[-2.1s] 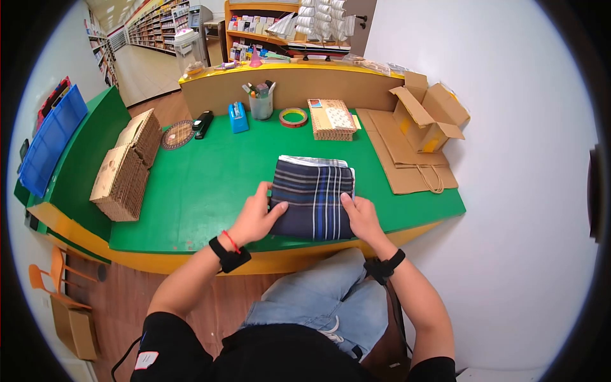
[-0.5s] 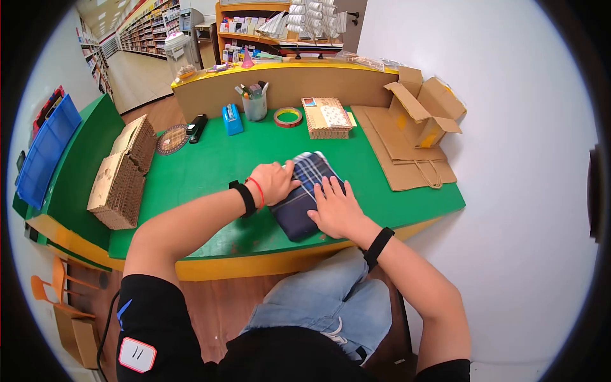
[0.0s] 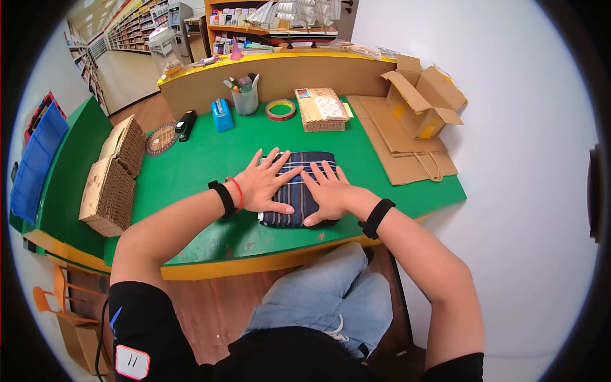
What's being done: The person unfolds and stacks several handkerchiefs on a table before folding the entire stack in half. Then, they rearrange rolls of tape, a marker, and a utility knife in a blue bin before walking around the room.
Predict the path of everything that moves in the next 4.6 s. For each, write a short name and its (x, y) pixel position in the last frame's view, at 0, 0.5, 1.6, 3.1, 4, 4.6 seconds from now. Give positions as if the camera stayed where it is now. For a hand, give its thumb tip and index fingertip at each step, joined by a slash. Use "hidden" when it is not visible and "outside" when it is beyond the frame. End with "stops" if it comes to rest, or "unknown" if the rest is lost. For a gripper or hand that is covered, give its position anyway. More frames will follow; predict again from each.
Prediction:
folded stack of navy plaid handkerchiefs: (299, 189) (296, 175) (315, 192) (347, 152) stops
left hand: (292, 212)/(300, 166) (295, 191)/(290, 146) (295, 179)/(304, 159) (342, 190)/(330, 145) (334, 224)/(335, 160) (333, 225)/(335, 159)
right hand: (302, 225)/(307, 173) (289, 209)/(299, 152) (342, 168)/(347, 150) (343, 184)/(366, 156) (344, 193)/(364, 165) (344, 193)/(363, 164)

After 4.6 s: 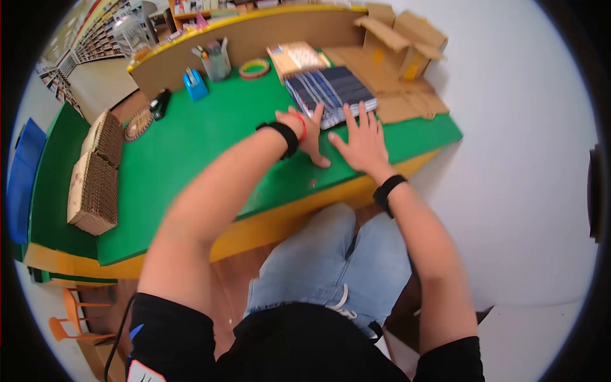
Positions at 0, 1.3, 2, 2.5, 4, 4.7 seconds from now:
left hand: (324, 171)/(316, 104) (314, 197)/(306, 138) (323, 188)/(317, 133) (243, 159)/(225, 137) unknown
right hand: (332, 137)/(347, 104) (323, 169)/(333, 136) (328, 164)/(342, 125) (332, 170)/(341, 127) unknown

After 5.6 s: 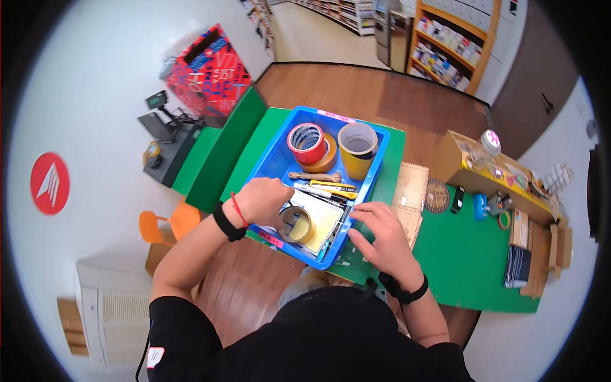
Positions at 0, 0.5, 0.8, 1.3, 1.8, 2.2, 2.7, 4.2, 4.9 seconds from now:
small dark tape roll: hidden hidden hidden (336, 165) (327, 142) (330, 145) (301, 106) hidden hidden
clear yellowish tape roll: (295, 224) (295, 224) (295, 224) (295, 224) (295, 224) (295, 224) (294, 220) (320, 139) (308, 128)
black marker: (330, 240) (330, 240) (330, 240) (328, 221) (324, 198) (309, 187) (305, 179) stops
left hand: (278, 222)/(283, 200) (319, 188)/(329, 171) (318, 192)/(327, 182) (331, 173)/(338, 155) (331, 149)/(334, 138) (334, 152)/(334, 139) (311, 114)/(306, 95) (304, 162)/(318, 114) (306, 150)/(307, 110)
right hand: (353, 233)/(355, 216) (332, 232)/(334, 213) (328, 234)/(329, 210) (323, 221)/(331, 206) (337, 198)/(341, 190) (328, 199)/(333, 193) (306, 233)/(304, 221) (319, 167)/(328, 154) (317, 144)/(319, 125)

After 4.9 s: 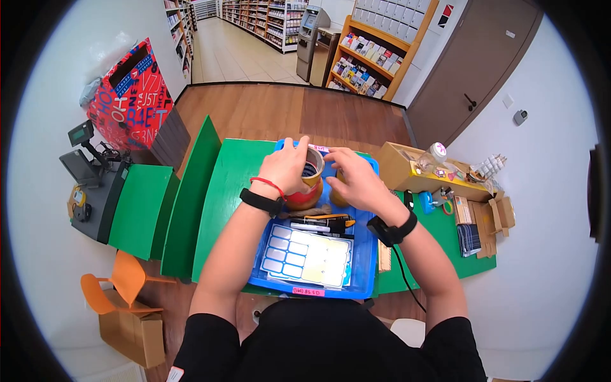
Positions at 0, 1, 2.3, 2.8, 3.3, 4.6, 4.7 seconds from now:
left hand: (304, 189)/(302, 146) (297, 196)/(305, 141) (305, 291)/(280, 277) (294, 289)/(276, 280) (288, 291)/(281, 272) (184, 339)/(177, 329) (165, 339)/(160, 331)
right hand: (328, 183)/(326, 162) (350, 234)/(337, 225) (349, 292)/(352, 279) (347, 285)/(348, 275) (353, 292)/(364, 272) (346, 293)/(355, 283) (324, 295)/(328, 288)

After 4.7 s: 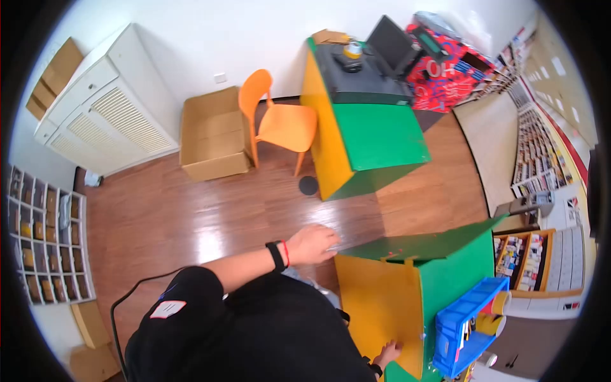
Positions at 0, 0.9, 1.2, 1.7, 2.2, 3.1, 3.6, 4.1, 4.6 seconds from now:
round coaster with printed face and black back: (308, 185) (308, 185) (308, 185) (308, 185) (309, 188) (312, 165) (375, 122) (374, 128) (374, 128)
left hand: (334, 253)/(337, 241) (353, 192)/(353, 186) (329, 186)/(329, 183) (298, 188)/(299, 186) (304, 192)/(301, 186) (295, 160)/(297, 154) (278, 132)/(279, 129) (332, 151)/(334, 148) (440, 216)/(448, 213)
right hand: (390, 343)/(393, 342) (352, 255)/(355, 255) (335, 208)/(340, 205) (307, 195)/(311, 195) (308, 190)/(311, 190) (321, 155)/(322, 157) (355, 115)/(359, 115) (410, 183)/(413, 183) (431, 271)/(437, 274)

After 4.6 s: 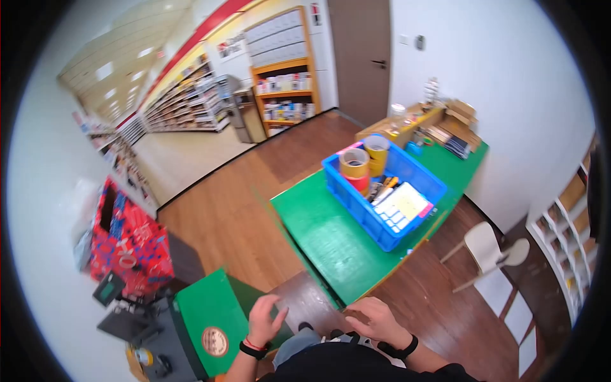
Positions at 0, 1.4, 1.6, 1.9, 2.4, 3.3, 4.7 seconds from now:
left hand: (286, 310)/(279, 300) (274, 206)/(278, 206) (271, 204)/(277, 198) (252, 189)/(255, 189) (232, 197)/(234, 198) (271, 146)/(273, 148) (353, 101)/(351, 102)
right hand: (348, 320)/(349, 310) (340, 309)/(368, 297) (333, 302)/(355, 298) (278, 229)/(292, 223) (259, 149)/(268, 148) (318, 112)/(322, 112) (376, 94)/(379, 95)

